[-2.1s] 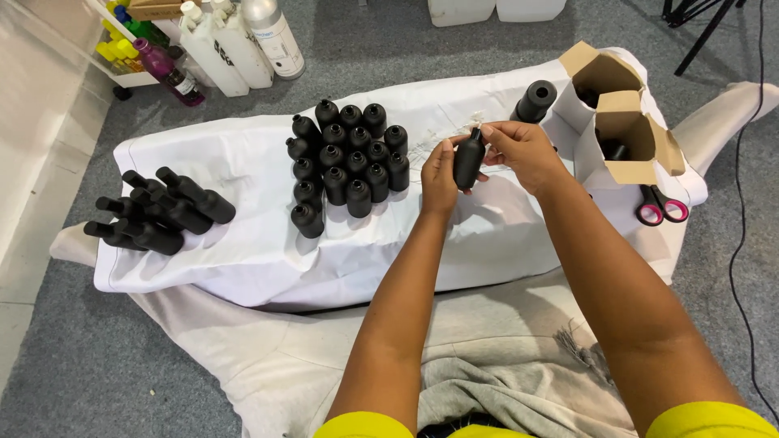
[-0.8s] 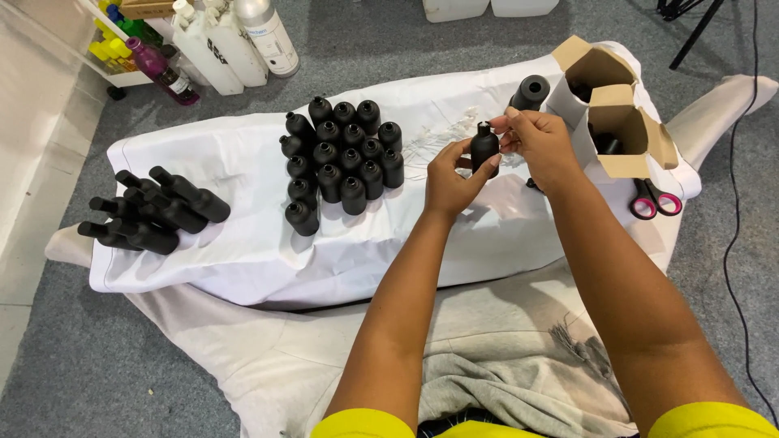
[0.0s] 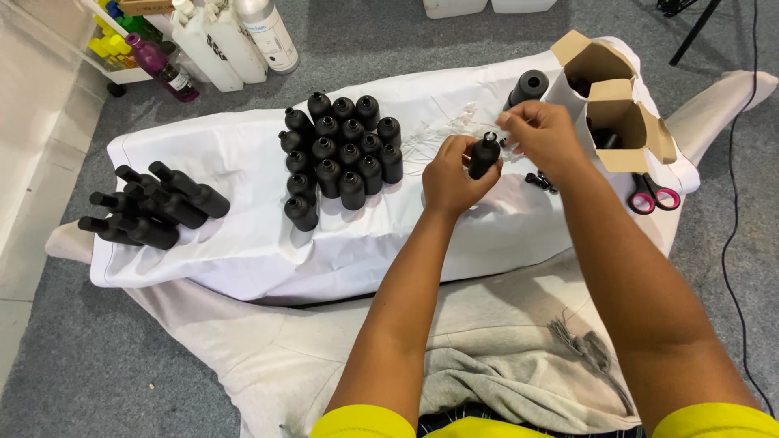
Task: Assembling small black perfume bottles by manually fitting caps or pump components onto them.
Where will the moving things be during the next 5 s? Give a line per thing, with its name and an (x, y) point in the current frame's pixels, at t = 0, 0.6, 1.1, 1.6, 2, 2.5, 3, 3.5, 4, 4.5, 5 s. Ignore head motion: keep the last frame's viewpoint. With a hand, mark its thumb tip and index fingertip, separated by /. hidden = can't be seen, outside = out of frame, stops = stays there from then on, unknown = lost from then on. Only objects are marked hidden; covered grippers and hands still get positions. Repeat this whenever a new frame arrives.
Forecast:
small black perfume bottle: (483, 157) (476, 172) (469, 172) (465, 175) stops
small black collar ring: hidden (527, 149) (518, 138) (496, 124) (470, 120) (465, 131) (468, 152) (467, 155) (467, 158) stops
left hand: (498, 166)/(479, 150) (491, 180)/(472, 160) (481, 184)/(466, 156) (481, 174)/(456, 149) (473, 131)/(469, 110) (466, 137)/(467, 126) (466, 158)/(467, 148) (465, 164)/(465, 150) (461, 153)/(460, 150) stops
right hand: (498, 118)/(500, 123) (543, 140)/(539, 138) (535, 155)/(534, 145) (502, 138)/(504, 126) (476, 119)/(470, 122) (469, 131)/(470, 125) (467, 151)/(469, 144) (468, 153)/(470, 146) (469, 153)/(470, 150) stops

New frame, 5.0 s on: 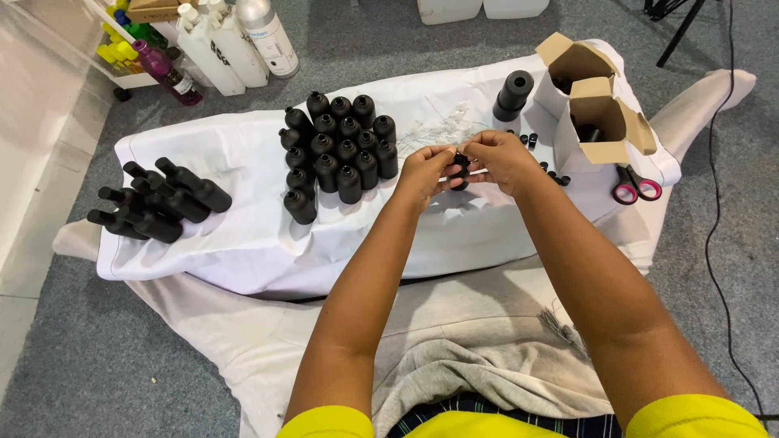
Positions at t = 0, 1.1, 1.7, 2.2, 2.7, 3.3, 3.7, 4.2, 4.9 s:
left hand: (452, 150)/(453, 150) (452, 153)/(453, 152) (453, 152)/(454, 151) (454, 149)/(455, 147) (468, 164)/(456, 146) (466, 169)/(464, 143) (467, 177)/(460, 147) stops
right hand: (461, 149)/(463, 148) (460, 151)/(460, 149) (461, 151)/(461, 148) (461, 149)/(460, 148) (469, 135)/(461, 148) (476, 138)/(470, 133) (471, 151)/(465, 140) (469, 147)/(467, 138) (587, 133)/(575, 121)

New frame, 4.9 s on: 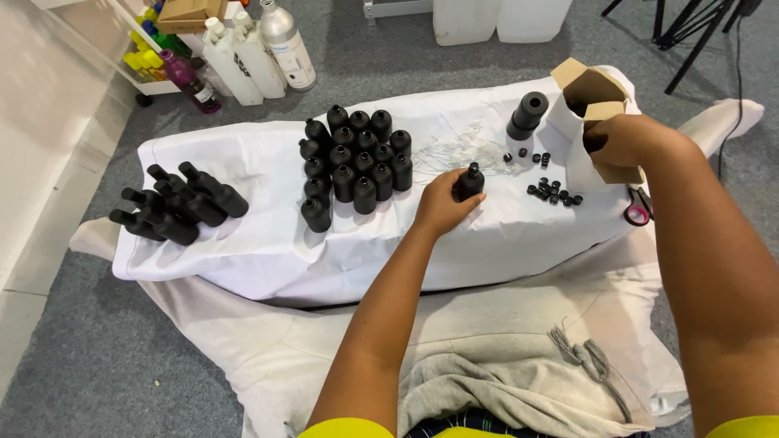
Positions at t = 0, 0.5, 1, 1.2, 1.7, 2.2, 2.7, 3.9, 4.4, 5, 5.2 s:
small black perfume bottle: (469, 184) (468, 184) (468, 184) (468, 183) (463, 175) (458, 173) (448, 166) (447, 170) (450, 170) (445, 167) (446, 161)
small black collar ring: (473, 168) (473, 169) (473, 168) (473, 168) (472, 155) (474, 151) hidden hidden hidden hidden hidden
black bottle cap: hidden hidden hidden hidden (515, 132) (485, 140) (478, 142) (475, 166) (469, 162) (468, 153) (474, 139)
left hand: (482, 195)/(469, 170) (482, 196)/(468, 170) (482, 196)/(469, 171) (481, 197)/(471, 172) (477, 189)/(463, 160) (470, 183)/(454, 158) (455, 165)/(448, 153) (440, 161)/(448, 164) (435, 157)/(446, 165) (432, 159)/(443, 165) (451, 150)/(451, 156)
right hand: (597, 156)/(585, 144) (592, 158)/(592, 151) (606, 150)/(586, 149) (606, 134)/(587, 143) (517, 120)/(517, 120) (486, 130)/(488, 128) (488, 148)/(482, 129) (468, 170)/(473, 161) (465, 159)/(477, 164) (455, 146)/(478, 172) (459, 133)/(480, 153)

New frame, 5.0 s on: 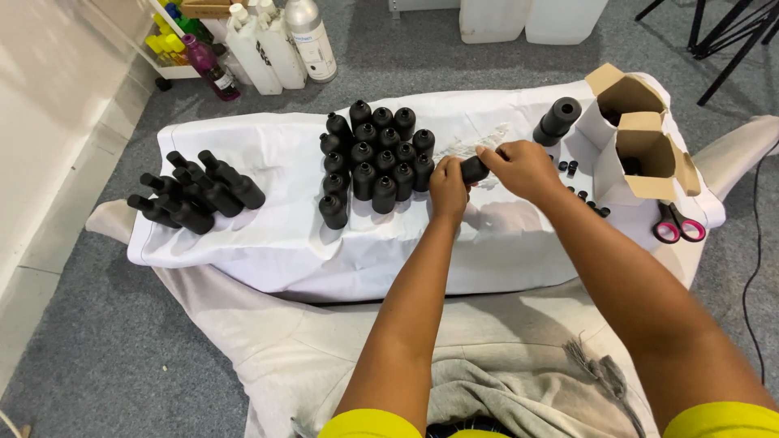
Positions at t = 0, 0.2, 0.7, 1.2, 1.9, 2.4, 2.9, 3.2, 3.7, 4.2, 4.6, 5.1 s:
small black perfume bottle: (471, 170) (473, 164) (488, 177) (486, 176) (483, 175) (484, 176) (479, 176) (491, 177) (482, 177) (474, 171) stops
black bottle cap: (497, 157) (505, 143) (503, 153) (500, 151) (496, 149) (499, 154) (491, 150) (506, 155) (498, 154) (482, 147) stops
left hand: (458, 161)/(469, 168) (481, 153)/(479, 159) (509, 184)/(495, 176) (511, 182)/(497, 173) (505, 180)/(492, 175) (501, 185)/(494, 180) (501, 182)/(490, 179) (511, 189)/(496, 184) (501, 186)/(494, 182) (496, 175)/(488, 177) (491, 180)/(485, 181) (491, 180)/(487, 184)
right hand: (484, 149)/(506, 177) (489, 136)/(510, 158) (492, 150)/(506, 173) (490, 151)/(500, 170) (475, 147)/(503, 172) (483, 154)/(494, 167) (477, 141)/(503, 165) (494, 155)/(509, 169) (479, 160)/(498, 159) (468, 145)/(490, 158) (482, 153)/(460, 138) (474, 151)/(465, 145)

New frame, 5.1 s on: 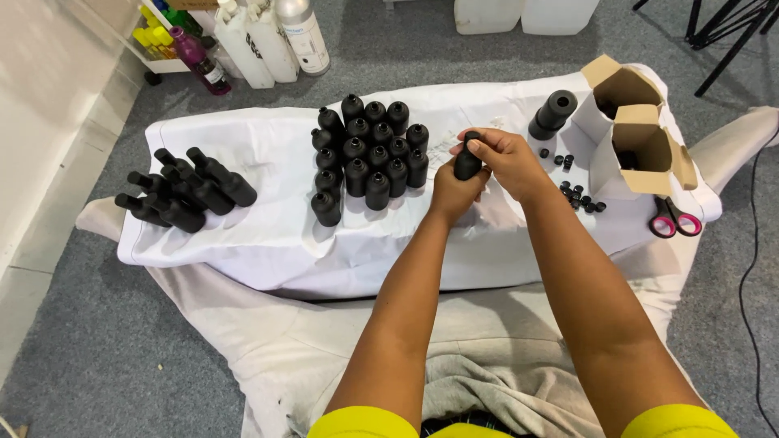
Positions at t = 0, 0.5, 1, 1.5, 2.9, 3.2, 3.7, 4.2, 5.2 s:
left hand: (485, 174)/(481, 178) (488, 173)/(485, 174) (483, 173)/(480, 178) (486, 171)/(480, 177) (489, 178)/(486, 183) (488, 175)/(484, 181) (483, 173)/(481, 178) (489, 177)/(484, 179) (493, 174)/(476, 153)
right hand: (467, 144)/(458, 139) (481, 135)/(465, 124) (459, 137)/(455, 131) (491, 119)/(474, 117) (465, 137)/(480, 140) (484, 128)/(463, 124) (464, 139)/(461, 130) (476, 144)/(460, 135) (470, 132)/(475, 125)

